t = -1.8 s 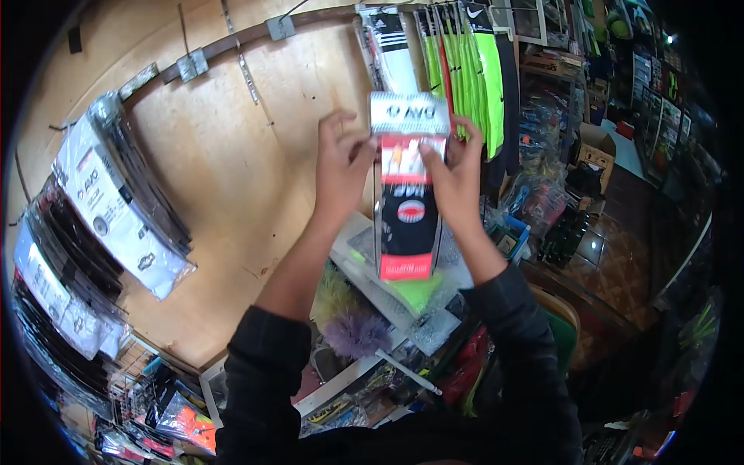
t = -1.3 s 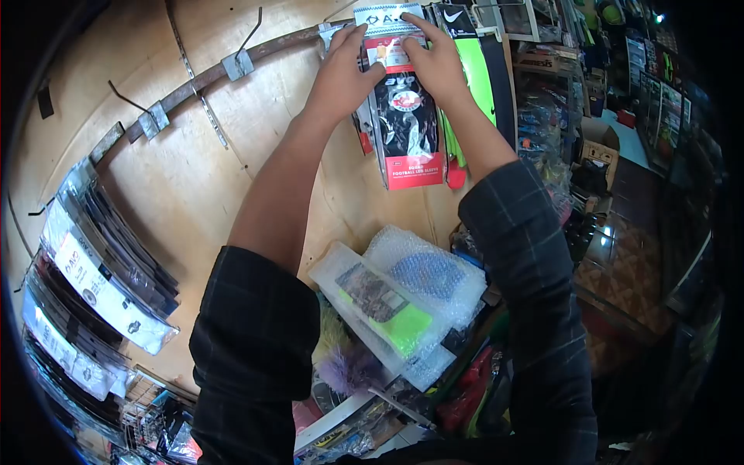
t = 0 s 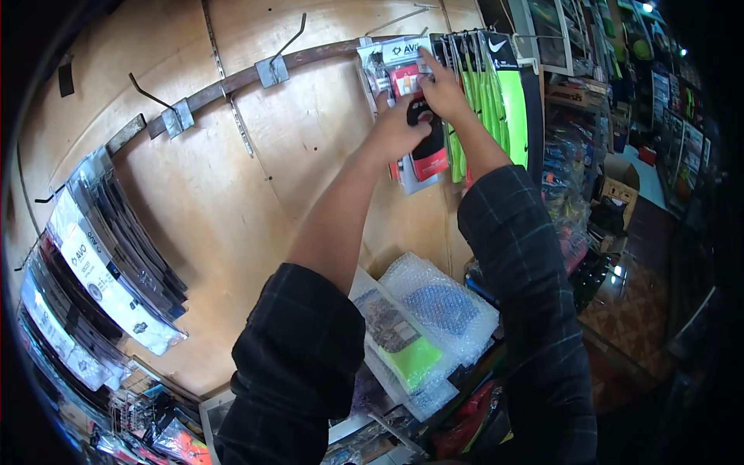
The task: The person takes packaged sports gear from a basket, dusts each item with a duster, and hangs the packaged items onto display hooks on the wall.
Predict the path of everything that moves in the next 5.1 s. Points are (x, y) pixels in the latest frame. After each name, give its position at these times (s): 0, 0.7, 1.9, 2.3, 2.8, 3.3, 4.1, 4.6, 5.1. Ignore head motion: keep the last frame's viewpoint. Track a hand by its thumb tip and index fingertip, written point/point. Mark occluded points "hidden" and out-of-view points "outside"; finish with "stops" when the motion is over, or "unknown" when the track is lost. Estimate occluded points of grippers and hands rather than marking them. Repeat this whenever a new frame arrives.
multicolored fluffy duster: (367, 389) (367, 389) (367, 389) (367, 389) (367, 389) (367, 389) (367, 389) (367, 389) (327, 367)
black AVO leg sleeve pack: (412, 116) (411, 131) (411, 131) (411, 131) (411, 131) (411, 131) hidden hidden hidden
red Genesis socks pack: hidden (467, 420) (467, 420) (467, 420) (479, 414) outside outside outside (271, 430)
left hand: (428, 130)/(407, 97) (433, 449)/(454, 426) outside/(476, 459) (479, 434)/(477, 420) (477, 442)/(472, 434) outside outside outside (236, 453)/(234, 446)
right hand: (419, 75)/(420, 48) (518, 327)/(509, 328) outside outside outside (531, 459)/(517, 455) (526, 458)/(532, 446) outside (365, 407)/(370, 385)

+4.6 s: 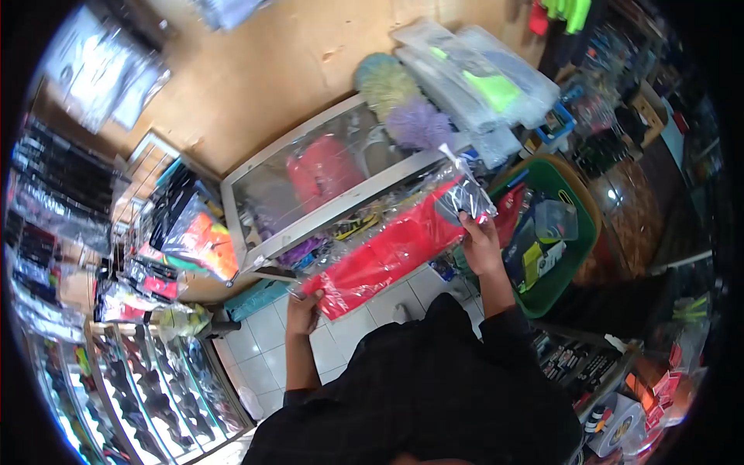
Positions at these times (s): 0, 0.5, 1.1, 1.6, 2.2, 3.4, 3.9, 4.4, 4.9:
multicolored fluffy duster: (402, 105) (398, 99) (299, 207) (323, 183) (398, 119) (374, 143) (351, 171) (419, 136) (412, 88)
red Genesis socks pack: (393, 248) (315, 181) (333, 156) (336, 154) (321, 170) (327, 173) (316, 180) (329, 171) (349, 153)
left hand: (321, 292)/(317, 276) (270, 220)/(268, 212) (267, 205)/(272, 200) (267, 202)/(273, 199) (263, 197)/(268, 195) (296, 237)/(298, 219) (293, 241)/(296, 223) (290, 242)/(296, 225) (345, 190)/(335, 165)
right hand: (465, 215)/(466, 200) (434, 144)/(442, 120) (357, 234)/(352, 220) (388, 206)/(375, 191) (437, 170)/(430, 151) (398, 203)/(402, 187) (393, 228)/(395, 216) (448, 197)/(447, 183) (453, 137)/(440, 116)

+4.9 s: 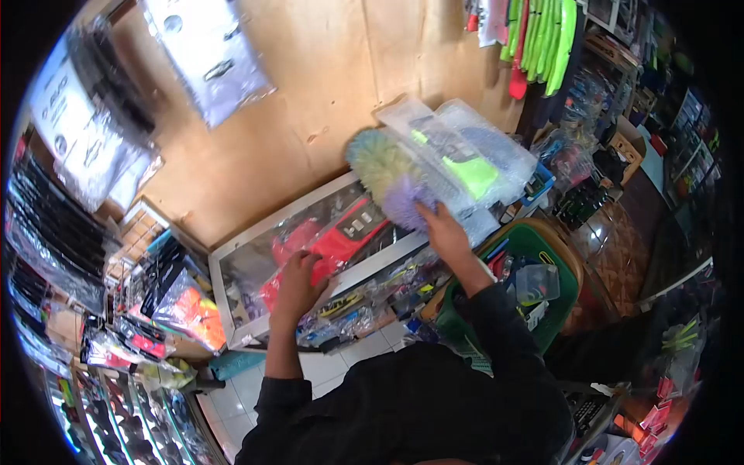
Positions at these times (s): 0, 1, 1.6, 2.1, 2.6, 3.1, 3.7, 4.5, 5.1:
multicolored fluffy duster: (393, 178) (403, 191) stops
red Genesis socks pack: (331, 246) (364, 210) (597, 55) (572, 23) (551, 20) (545, 12) (462, 20) stops
red Adidas socks pack: (488, 284) (488, 284) (488, 284) (488, 284) (488, 284) (488, 284) (488, 284) (488, 287) (482, 316)
left hand: (328, 281)/(318, 257) (376, 225)/(373, 176) (547, 26)/outside outside outside (505, 47)/(506, 14) (480, 321)/(497, 314) (477, 313)/(478, 305) (472, 315)/(478, 316)
right hand: (432, 226)/(419, 205) (414, 222)/(428, 163) (556, 49)/(569, 29) outside outside (522, 17)/(531, 6) (548, 313)/(544, 308) (515, 375)/(511, 369) (505, 313)/(485, 316)

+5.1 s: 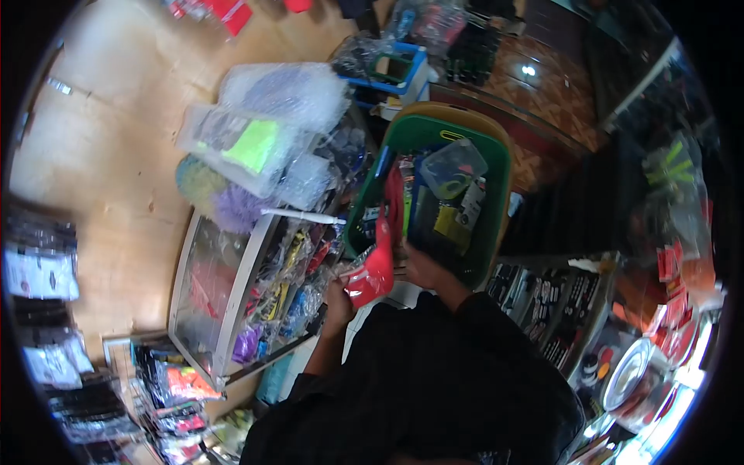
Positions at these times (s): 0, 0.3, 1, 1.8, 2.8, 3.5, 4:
multicolored fluffy duster: (223, 198) (223, 198) (223, 198) (207, 230) (209, 356) (205, 228) (206, 351)
red Adidas socks pack: (379, 253) (362, 284) (217, 314) (215, 310) (215, 303) (178, 298) (198, 300)
left hand: (343, 275)/(356, 268) (293, 324)/(304, 314) (190, 373)/(193, 369) (198, 359)/(189, 356) (194, 361)/(182, 360) (181, 355)/(177, 356) (219, 367)/(211, 362)
right hand: (402, 239)/(386, 249) (394, 236)/(386, 241) (225, 273)/(230, 275) (257, 267)/(252, 245) (255, 344)/(250, 338) (264, 264)/(257, 256) (257, 338)/(244, 332)

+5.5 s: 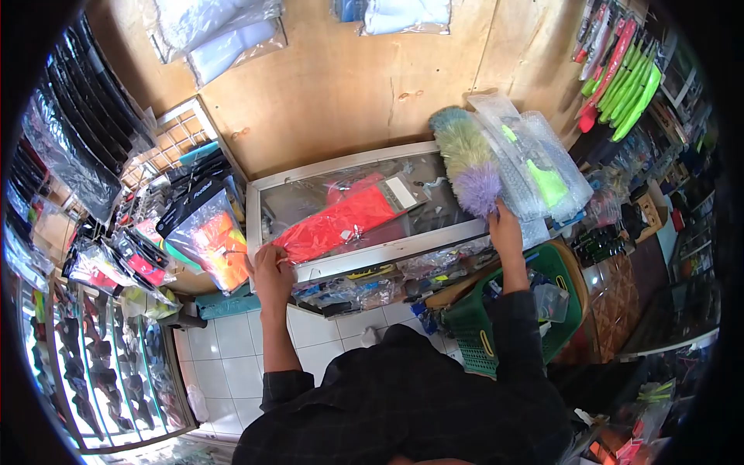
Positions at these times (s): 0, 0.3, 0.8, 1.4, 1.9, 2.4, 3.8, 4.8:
multicolored fluffy duster: (467, 163) (465, 164) (498, 170) stops
red Adidas socks pack: (345, 221) (346, 219) (372, 227) (571, 285) (637, 180) (629, 90) (609, 87) (609, 87)
left hand: (281, 262)/(284, 255) (356, 231)/(346, 205) (409, 239)/(406, 204) (588, 286)/(584, 253) (655, 166)/(664, 119) (653, 65)/(655, 43) (596, 213)/(603, 202) (503, 306)/(505, 302)
right hand: (493, 216)/(497, 200) (487, 231)/(497, 211) (482, 269)/(484, 248) (591, 288)/(613, 240) (667, 173)/(681, 152) (654, 57)/(662, 52) (577, 288)/(575, 283) (517, 358)/(514, 354)

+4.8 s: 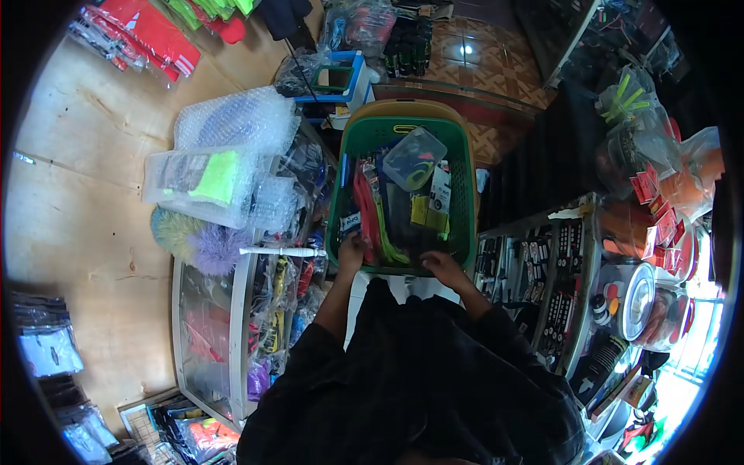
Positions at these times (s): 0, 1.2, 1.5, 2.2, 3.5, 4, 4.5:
multicolored fluffy duster: (200, 241) (200, 241) (200, 241) (200, 241) (237, 319) (245, 340) (240, 292)
red Adidas socks pack: (366, 215) (371, 291) (356, 290) (217, 371) (211, 363) (208, 357) (211, 365)
left hand: (361, 240)/(361, 233) (300, 329)/(329, 318) (306, 361)/(315, 338) (210, 423)/(209, 418) (223, 406)/(215, 404) stops
right hand: (423, 262)/(420, 258) (428, 222)/(417, 219) (400, 227)/(394, 218) (221, 307)/(220, 300) (260, 362)/(248, 352) (265, 369)/(258, 361) (267, 335)/(260, 325)

